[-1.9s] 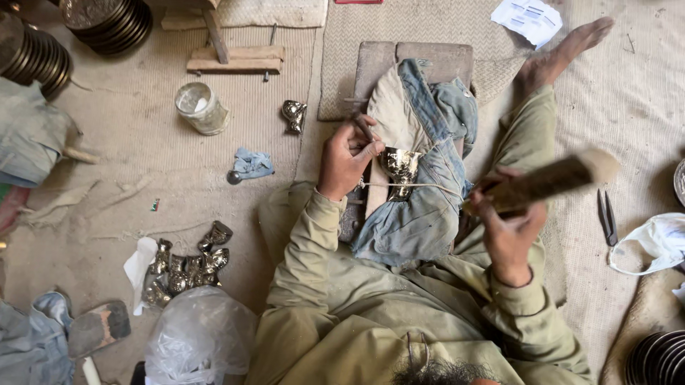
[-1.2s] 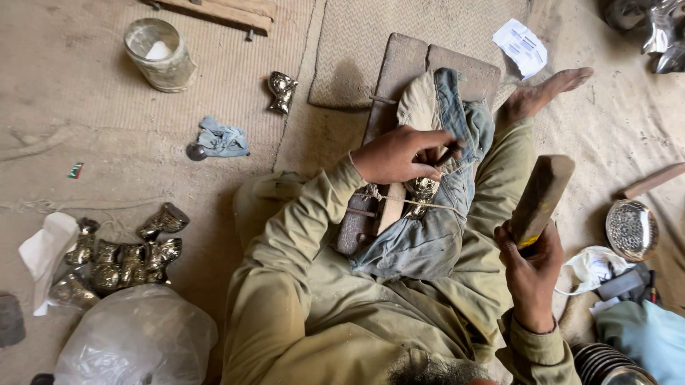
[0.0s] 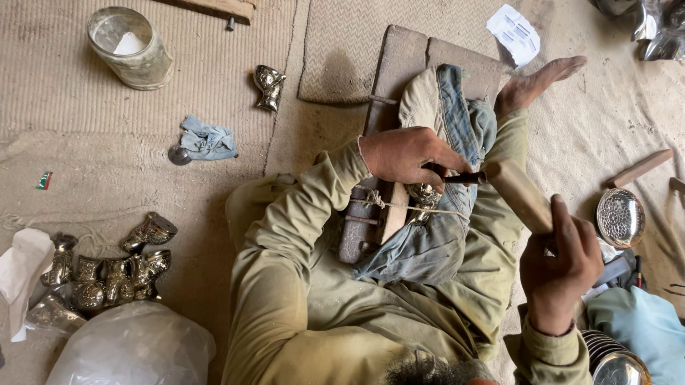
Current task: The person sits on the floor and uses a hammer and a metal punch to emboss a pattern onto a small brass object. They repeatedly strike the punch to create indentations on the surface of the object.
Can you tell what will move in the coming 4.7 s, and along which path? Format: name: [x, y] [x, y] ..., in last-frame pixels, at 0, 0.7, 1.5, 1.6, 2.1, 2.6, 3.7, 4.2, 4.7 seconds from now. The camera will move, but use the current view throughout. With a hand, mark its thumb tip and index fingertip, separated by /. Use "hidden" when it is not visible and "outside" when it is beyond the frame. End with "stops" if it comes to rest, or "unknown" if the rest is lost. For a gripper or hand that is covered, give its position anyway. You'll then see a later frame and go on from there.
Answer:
wooden mallet with yellow handle: [530, 205] [563, 210] [526, 210] [534, 215] [543, 220] [535, 230] [513, 208] [518, 191] [510, 176]
dark metal punch: [460, 178] [462, 178] [458, 178] [457, 178] [469, 170] [466, 183] [461, 169] [453, 158] [449, 158]
left hand: [443, 196]/[474, 173] [446, 195]/[479, 174] [443, 192]/[473, 174] [442, 192]/[472, 175] [445, 188]/[477, 164] [443, 190]/[475, 183] [448, 183]/[475, 163] [439, 178]/[466, 150] [439, 179]/[466, 150]
right hand: [550, 228]/[555, 203] [551, 216]/[574, 198] [554, 228]/[556, 201] [545, 227]/[563, 206] [520, 227]/[553, 215] [515, 225]/[532, 224] [496, 220]/[523, 199] [504, 211]/[533, 185] [532, 199]/[537, 173]

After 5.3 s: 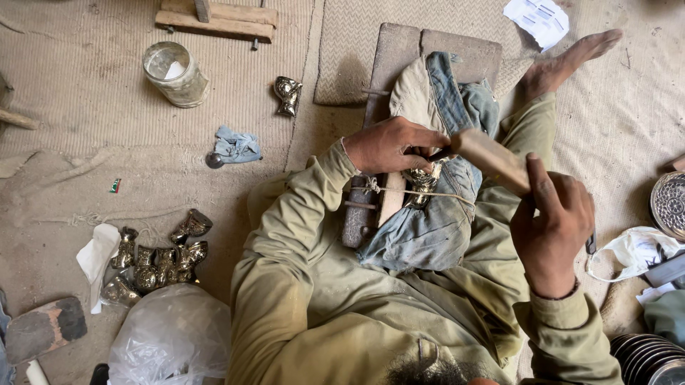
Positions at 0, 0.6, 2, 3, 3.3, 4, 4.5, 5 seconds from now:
wooden mallet with yellow handle: [503, 168] [498, 168] [526, 197] [513, 190] [522, 189] [502, 189] [530, 193] [501, 186]
dark metal punch: [440, 154] [437, 157] [453, 159] [451, 152] [457, 156] [460, 158] [456, 159] [455, 160]
left hand: [432, 174]/[456, 143] [428, 175]/[453, 148] [432, 174]/[463, 151] [435, 173]/[463, 141] [438, 175]/[472, 151] [439, 175]/[473, 151] [437, 175]/[468, 152] [436, 177]/[466, 156]
right hand: [536, 192]/[533, 162] [534, 190]/[530, 160] [503, 209]/[533, 194] [490, 213]/[525, 187] [501, 199]/[539, 174] [502, 207]/[524, 183] [514, 203]/[540, 185] [504, 203]/[526, 182]

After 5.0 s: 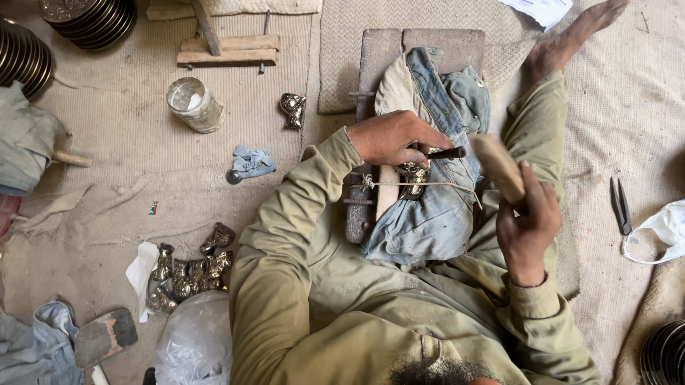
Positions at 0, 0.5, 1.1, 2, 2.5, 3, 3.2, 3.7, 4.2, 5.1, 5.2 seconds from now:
wooden mallet with yellow handle: [503, 175] [513, 180] [501, 178] [515, 187] [533, 194] [497, 186] [509, 187] [489, 174] [514, 231] [485, 151] [483, 143]
dark metal punch: [444, 154] [444, 156] [444, 156] [452, 153] [453, 157] [453, 157] [452, 156] [450, 151] [387, 149] [409, 140] [410, 139]
left hand: [428, 173]/[455, 148] [427, 173]/[456, 150] [426, 171]/[456, 151] [429, 165]/[459, 146] [432, 166]/[458, 148] [431, 166]/[456, 151] [428, 167]/[455, 151] [433, 159]/[457, 137] [400, 163]/[394, 151] [414, 157]/[411, 131] [415, 157]/[413, 130]
right hand: [510, 193]/[527, 167] [514, 195]/[529, 166] [514, 201]/[521, 161] [501, 203]/[527, 178] [506, 203]/[527, 193] [497, 206]/[515, 177] [503, 205]/[509, 182] [499, 208]/[505, 173] [445, 208]/[452, 201] [510, 161]/[506, 147] [516, 162]/[512, 148]

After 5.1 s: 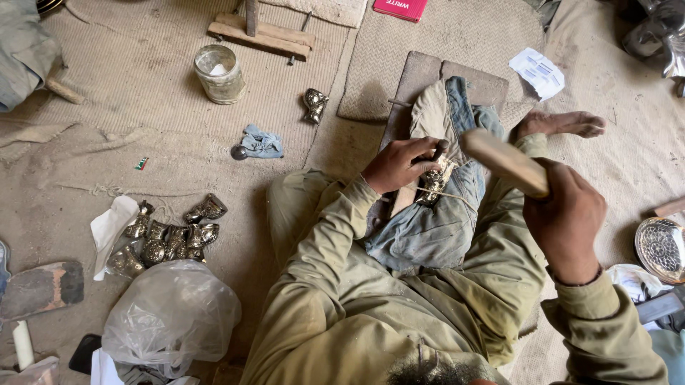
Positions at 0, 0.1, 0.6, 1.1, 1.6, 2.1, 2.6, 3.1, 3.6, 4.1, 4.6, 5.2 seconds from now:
wooden mallet with yellow handle: [514, 168] [509, 163] [509, 169] [507, 167] [525, 168] [506, 174] [493, 171] [505, 160] [501, 176] stops
dark metal punch: [439, 151] [439, 150] [443, 150] [444, 150] [446, 153] [441, 156] [415, 162] [418, 165] hidden hidden hidden hidden
left hand: [439, 168]/[443, 143] [440, 168]/[444, 143] [443, 167]/[448, 140] [444, 168]/[452, 141] [445, 170]/[454, 145] [440, 170]/[443, 151] [432, 169]/[423, 166] [433, 172]/[425, 165] [435, 172]/[428, 157] stops
right hand: [534, 180]/[533, 167] [535, 184]/[534, 171] [538, 183]/[531, 168] [539, 186]/[537, 174] [537, 186]/[540, 172] [539, 192]/[538, 179] [508, 202]/[508, 166] [534, 186]/[530, 152] [524, 186]/[506, 153] [519, 190]/[500, 156] [528, 194]/[509, 153] [528, 190]/[507, 153]

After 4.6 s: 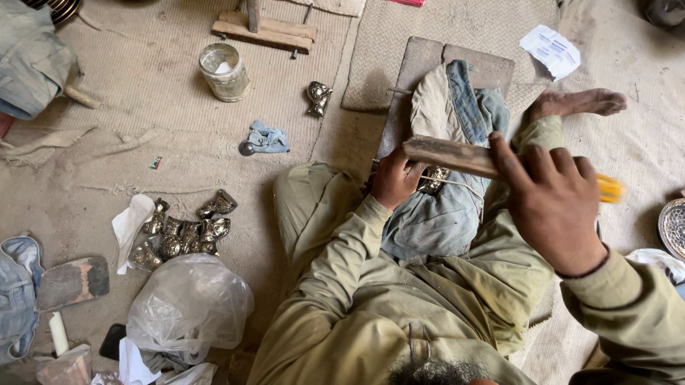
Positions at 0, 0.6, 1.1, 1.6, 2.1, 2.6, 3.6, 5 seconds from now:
wooden mallet with yellow handle: [492, 164] [492, 163] [488, 167] [503, 157] [476, 150] [482, 163] [508, 189] [499, 189]
dark metal punch: hidden hidden hidden [410, 151] hidden hidden [461, 155] [461, 156]
left hand: [428, 162]/[421, 148] [426, 161]/[421, 147] [424, 162]/[421, 148] [426, 159]/[417, 151] [423, 157]/[416, 150] [419, 157]/[411, 149] [451, 166]/[474, 147] [447, 164]/[473, 151]
right hand: [519, 177]/[498, 136] [521, 173]/[497, 136] [507, 178]/[488, 134] [530, 166]/[503, 126] [487, 158]/[469, 115] [501, 168]/[485, 126] [505, 203]/[519, 198] [499, 205]/[511, 208]

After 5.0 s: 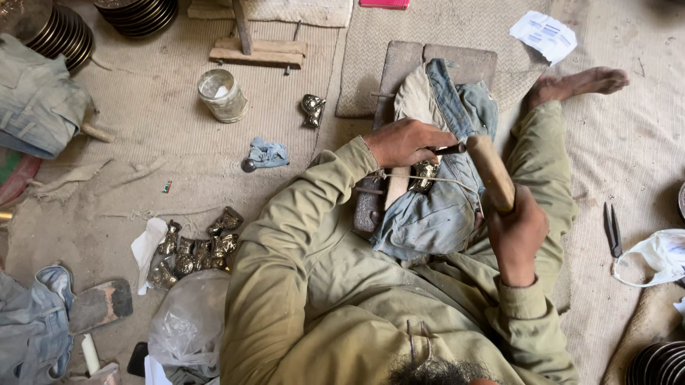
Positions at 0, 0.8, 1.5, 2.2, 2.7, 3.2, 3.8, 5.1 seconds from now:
wooden mallet with yellow handle: [493, 178] [494, 180] [524, 195] [529, 214] [521, 204] [502, 220] [486, 152] [487, 156]
dark metal punch: [448, 149] [449, 151] [444, 153] [443, 161] [421, 135] [403, 143] hidden hidden
left hand: [436, 158]/[460, 143] [434, 158]/[460, 146] [432, 157]/[458, 144] [432, 163]/[455, 155] [428, 146]/[434, 131] [418, 149]/[410, 142] [413, 148]/[405, 135] [417, 149]/[409, 140]
right hand: [494, 194]/[508, 195] [493, 201]/[506, 202] [498, 195]/[510, 195] [503, 201]/[515, 204] [493, 204]/[505, 202] [448, 200]/[461, 192] [510, 171]/[515, 128] [507, 168]/[495, 130]

